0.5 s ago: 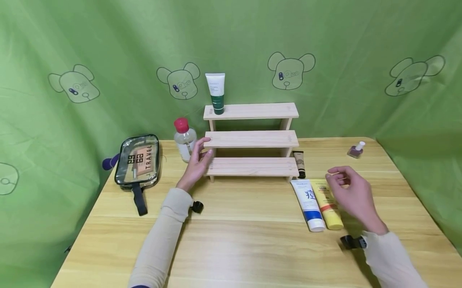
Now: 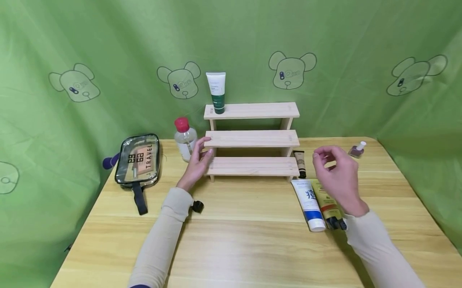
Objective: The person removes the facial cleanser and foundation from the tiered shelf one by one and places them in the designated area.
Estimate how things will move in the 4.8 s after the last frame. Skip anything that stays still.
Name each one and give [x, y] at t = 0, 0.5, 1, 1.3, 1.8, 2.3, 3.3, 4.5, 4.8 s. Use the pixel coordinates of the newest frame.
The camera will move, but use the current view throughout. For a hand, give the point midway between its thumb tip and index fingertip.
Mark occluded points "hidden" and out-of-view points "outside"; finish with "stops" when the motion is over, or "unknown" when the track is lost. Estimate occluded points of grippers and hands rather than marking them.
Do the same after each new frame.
white and green facial cleanser tube: [217, 92] [217, 92] [217, 92] [217, 92] [217, 92] [217, 92] [217, 92] [222, 94] [227, 95]
right hand: [326, 154] [309, 146] [291, 130] [280, 119] [270, 116] [261, 112] [234, 93] [233, 99] [238, 99]

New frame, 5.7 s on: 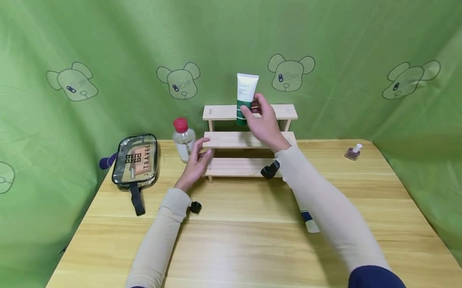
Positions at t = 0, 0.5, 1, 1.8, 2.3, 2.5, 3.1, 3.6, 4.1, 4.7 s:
white and green facial cleanser tube: [245, 98] [260, 103] [277, 109] [303, 133] [320, 152] [326, 160] [339, 181] [341, 195] [341, 201] [341, 202]
right hand: [254, 103] [269, 107] [284, 113] [311, 136] [329, 153] [336, 160] [348, 181] [353, 193] [357, 192] [358, 193]

